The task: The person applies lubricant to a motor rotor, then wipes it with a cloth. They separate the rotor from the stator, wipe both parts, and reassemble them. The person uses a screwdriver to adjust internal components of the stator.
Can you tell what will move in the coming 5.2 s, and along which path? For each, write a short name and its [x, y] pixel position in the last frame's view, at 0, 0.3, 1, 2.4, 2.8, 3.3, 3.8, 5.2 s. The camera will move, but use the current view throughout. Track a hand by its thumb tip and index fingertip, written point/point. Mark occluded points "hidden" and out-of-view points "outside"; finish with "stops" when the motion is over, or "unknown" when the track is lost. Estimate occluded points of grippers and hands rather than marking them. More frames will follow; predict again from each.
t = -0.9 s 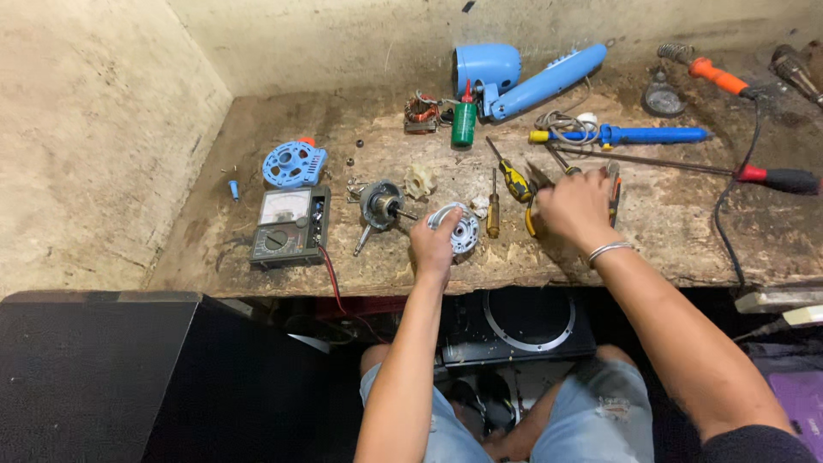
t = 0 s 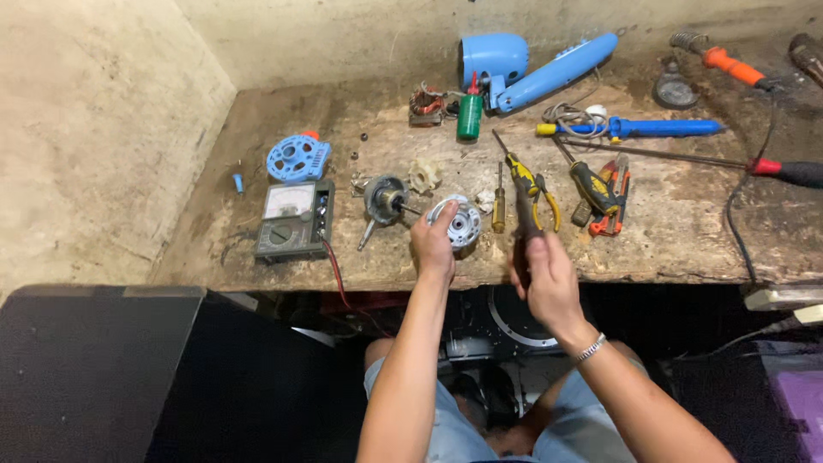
dark-handled pliers: [525, 237] [520, 245] [504, 242] [498, 259] [486, 261] [570, 158] stops
yellow-handled pliers: [544, 201] [544, 201] [544, 201] [544, 201] [544, 201] [544, 201] [549, 199] [474, 232]
right hand: [535, 236]/[516, 257] [520, 246]/[512, 260] [511, 248]/[511, 253] [496, 262]/[495, 272] [494, 260]/[489, 278] [560, 185]/[584, 160] [539, 207]/[570, 186] [472, 234]/[470, 253]

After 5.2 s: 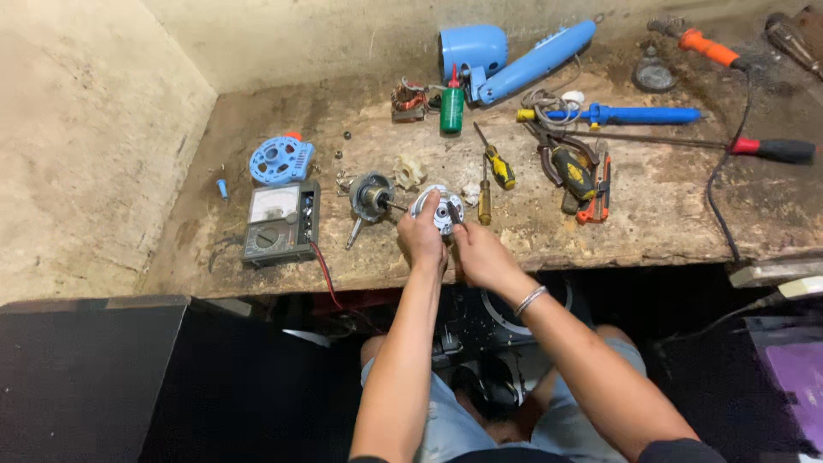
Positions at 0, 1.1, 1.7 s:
yellow-handled pliers: [458, 224] [460, 229] [483, 241]
left hand: [437, 190]/[431, 197] [442, 193]/[435, 203] [455, 194]/[444, 201]
right hand: [457, 226]/[457, 245] [457, 227]/[463, 241] [483, 214]/[488, 243]

